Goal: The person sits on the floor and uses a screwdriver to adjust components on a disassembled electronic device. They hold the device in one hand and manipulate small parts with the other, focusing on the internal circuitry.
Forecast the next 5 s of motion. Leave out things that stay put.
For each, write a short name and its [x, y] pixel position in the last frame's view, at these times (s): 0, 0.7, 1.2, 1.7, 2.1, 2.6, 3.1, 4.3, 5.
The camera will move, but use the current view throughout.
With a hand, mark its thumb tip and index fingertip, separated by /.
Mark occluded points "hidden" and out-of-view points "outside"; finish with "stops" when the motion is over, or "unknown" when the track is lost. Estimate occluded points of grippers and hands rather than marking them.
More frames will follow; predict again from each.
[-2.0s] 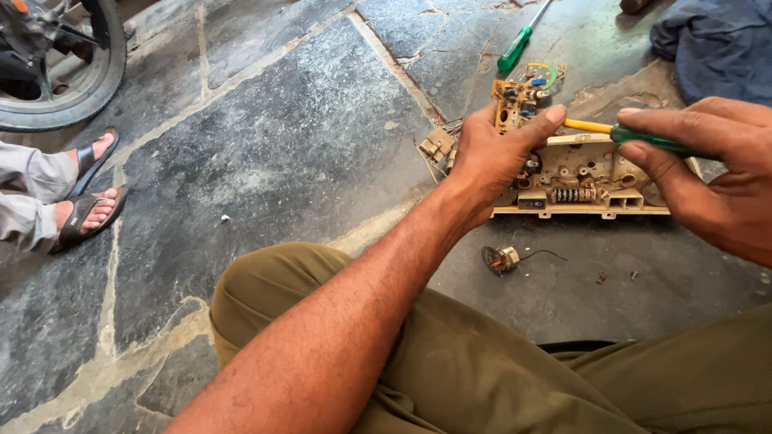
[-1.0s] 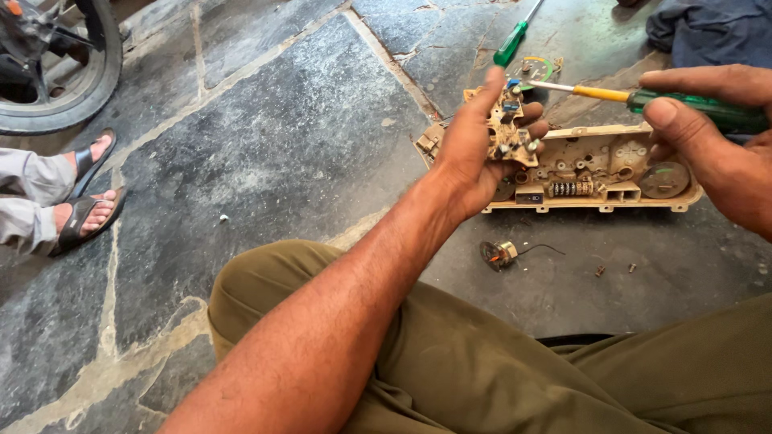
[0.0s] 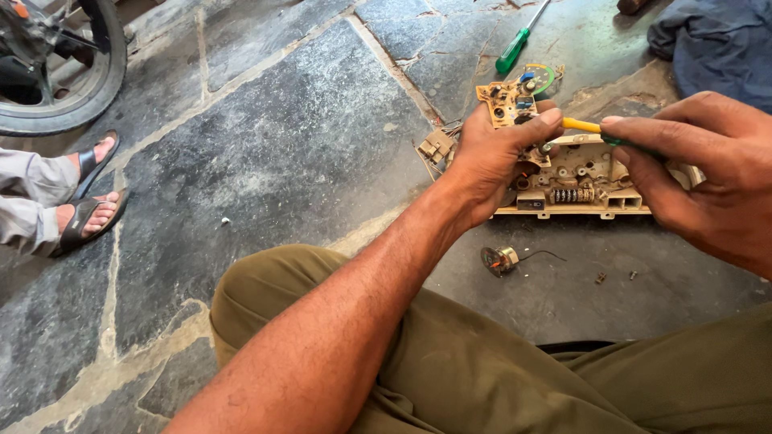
green-handled screwdriver with yellow shaft sleeve: [612, 135] [598, 140] [604, 138] [606, 142] [606, 145] [606, 145] [602, 149] [586, 154] [582, 153]
left hand: [555, 113]/[545, 103] [544, 112]/[529, 99] [553, 116]/[535, 98] [550, 118]/[532, 98] [546, 118]/[534, 103] [548, 117]/[534, 102] [546, 116]/[530, 107] [539, 110]/[524, 106] [540, 110]/[519, 109]
right hand: [623, 152]/[611, 116] [624, 175]/[581, 130] [625, 160]/[604, 128] [624, 156]/[602, 127] [625, 162]/[601, 127] [622, 155]/[605, 122] [615, 171]/[597, 131] [594, 180]/[582, 137] [601, 194]/[575, 142]

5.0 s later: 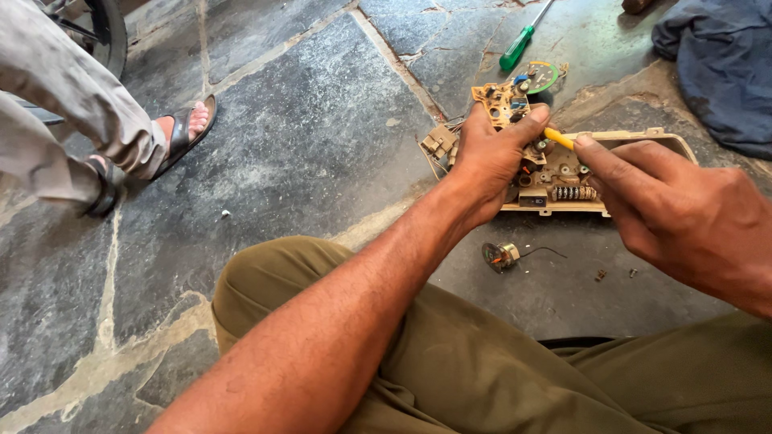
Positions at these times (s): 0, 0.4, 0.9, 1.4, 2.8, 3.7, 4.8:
green-handled screwdriver with yellow shaft sleeve: [586, 152] [584, 150] [601, 148] [618, 144] [630, 151] [616, 153] [614, 157]
small tan circuit board: [510, 117] [511, 116] [508, 119] [518, 122] [533, 134] [525, 133] [518, 122]
left hand: [544, 109]/[523, 107] [548, 114]/[526, 114] [550, 116]/[530, 108] [555, 128]/[535, 113] [570, 146]/[554, 128] [553, 134]/[546, 130] [560, 124]/[543, 109]
right hand: [604, 192]/[579, 140] [605, 188]/[578, 142] [616, 169]/[594, 132] [638, 156]/[617, 132] [643, 165]/[626, 147] [637, 171]/[610, 143] [623, 168]/[602, 143]

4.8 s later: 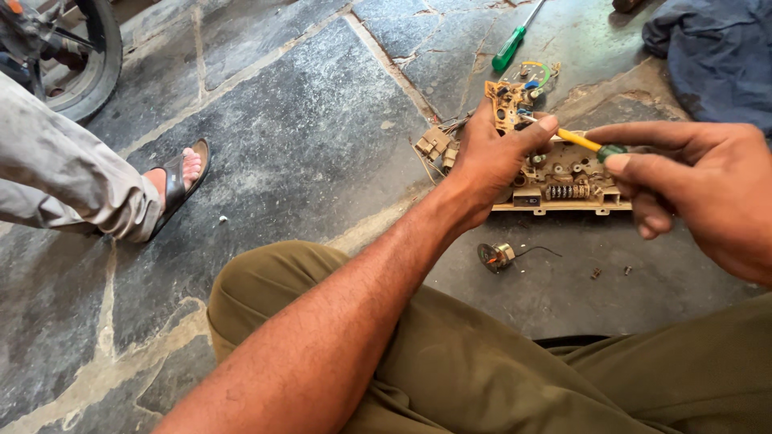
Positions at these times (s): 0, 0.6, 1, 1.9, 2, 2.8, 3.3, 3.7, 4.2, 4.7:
green-handled screwdriver with yellow shaft sleeve: [609, 153] [628, 147] [623, 144] [627, 144] [628, 145] [627, 138] [646, 103] [637, 106] [647, 108] [684, 142]
small tan circuit board: [513, 119] [514, 128] [516, 127] [520, 127] [520, 129] [526, 129] [518, 121] [523, 114] [528, 110] [558, 121]
left hand: [555, 121]/[537, 106] [491, 76]/[534, 98] [486, 75]/[532, 104] [496, 77]/[530, 104] [498, 74]/[536, 104] [491, 73]/[544, 111] [496, 67]/[534, 92] [523, 115]/[539, 98] [535, 115]/[554, 92] [571, 122]/[595, 115]
right hand: [619, 164]/[597, 140] [642, 154]/[615, 131] [646, 147]/[614, 129] [654, 141]/[622, 133] [651, 143]/[614, 134] [652, 138]/[617, 127] [664, 104]/[653, 73] [654, 115]/[665, 91] [659, 115]/[675, 95] [613, 128]/[615, 114]

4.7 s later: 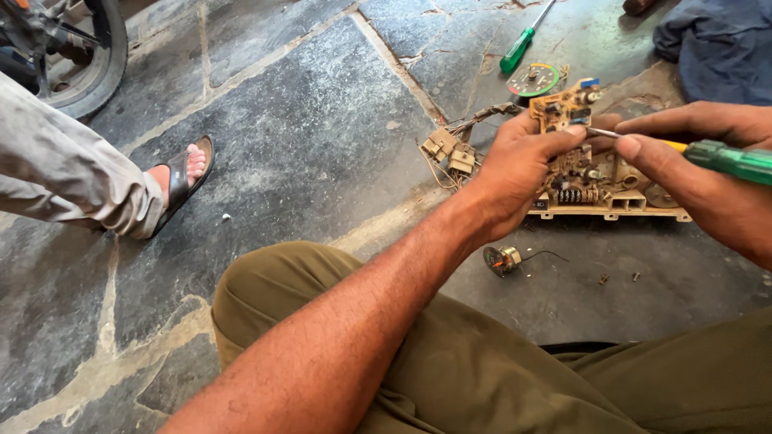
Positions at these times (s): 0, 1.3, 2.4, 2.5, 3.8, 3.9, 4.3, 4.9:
green-handled screwdriver with yellow shaft sleeve: [696, 152] [701, 142] [707, 132] [701, 137] [706, 136] [703, 141] [710, 133] [703, 152]
small tan circuit board: [566, 128] [574, 138] [570, 139] [570, 138] [584, 134] [585, 134] [581, 138] [572, 147]
left hand: [579, 129]/[603, 122] [592, 143]/[613, 132] [590, 143]/[613, 134] [591, 142]/[610, 135] [604, 137]/[617, 123] [604, 136]/[617, 130] [598, 142]/[603, 143] [558, 93]/[598, 101]
right hand: [623, 137]/[625, 123] [627, 132]/[626, 136] [638, 124]/[625, 140] [634, 128]/[620, 138] [644, 113]/[636, 126] [639, 120]/[634, 129] [650, 115]/[632, 133] [634, 129]/[626, 130]

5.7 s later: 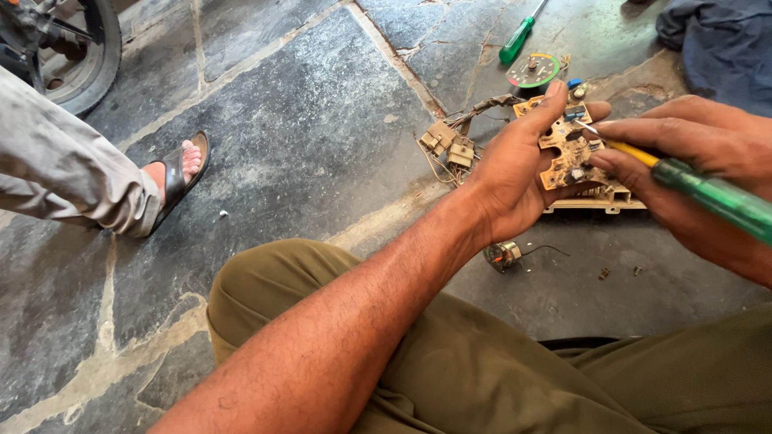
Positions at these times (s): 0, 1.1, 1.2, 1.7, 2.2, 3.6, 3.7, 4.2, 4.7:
green-handled screwdriver with yellow shaft sleeve: [665, 170] [685, 146] [686, 147] [686, 144] [681, 150] [652, 181] [642, 188] [657, 172] [672, 160]
small tan circuit board: [569, 139] [572, 144] [574, 142] [574, 143] [572, 147] [568, 144] [567, 141] [570, 155] [572, 158]
left hand: [555, 84]/[610, 109] [547, 84]/[607, 117] [547, 83]/[608, 119] [547, 84]/[609, 117] [547, 86]/[607, 121] [546, 82]/[607, 122] [544, 81]/[607, 121] [554, 90]/[589, 117] [559, 91]/[608, 134]
right hand: [596, 156]/[601, 121] [617, 136]/[613, 135] [617, 129]/[615, 133] [614, 130]/[619, 132] [617, 139]/[612, 137] [593, 155]/[598, 133] [587, 160]/[593, 135] [600, 146]/[603, 136] [601, 134]/[602, 135]

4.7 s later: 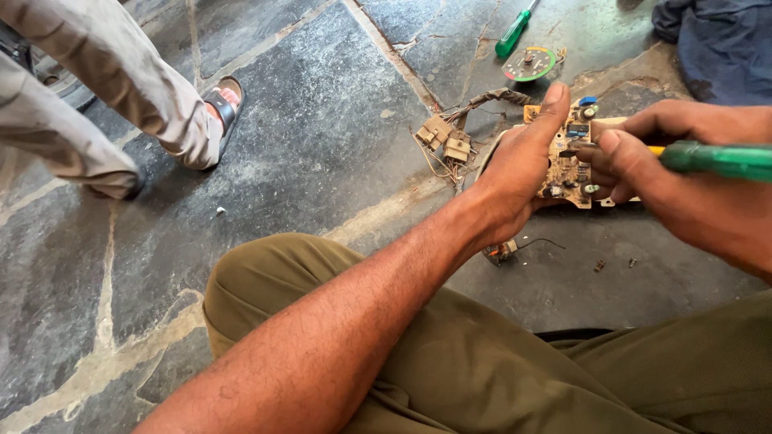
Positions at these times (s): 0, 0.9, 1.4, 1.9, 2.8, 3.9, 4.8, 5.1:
green-handled screwdriver with yellow shaft sleeve: [672, 156] [669, 168] [664, 170] [674, 167] [665, 167] [641, 190] [642, 181] [645, 183]
small tan circuit board: [572, 153] [569, 148] [566, 146] [567, 144] [563, 148] [561, 143] stops
left hand: [559, 85]/[608, 130] [545, 86]/[597, 121] [543, 80]/[601, 124] [543, 80]/[604, 124] [540, 83]/[593, 122] [537, 81]/[596, 122] [572, 122]/[588, 135] [564, 124]/[574, 143]
right hand: [601, 129]/[602, 130] [603, 139]/[603, 133] [597, 143]/[600, 134] [602, 136]/[605, 140] [603, 137]/[598, 132] [582, 171]/[591, 142] [586, 162]/[587, 143] [585, 164]/[587, 140]

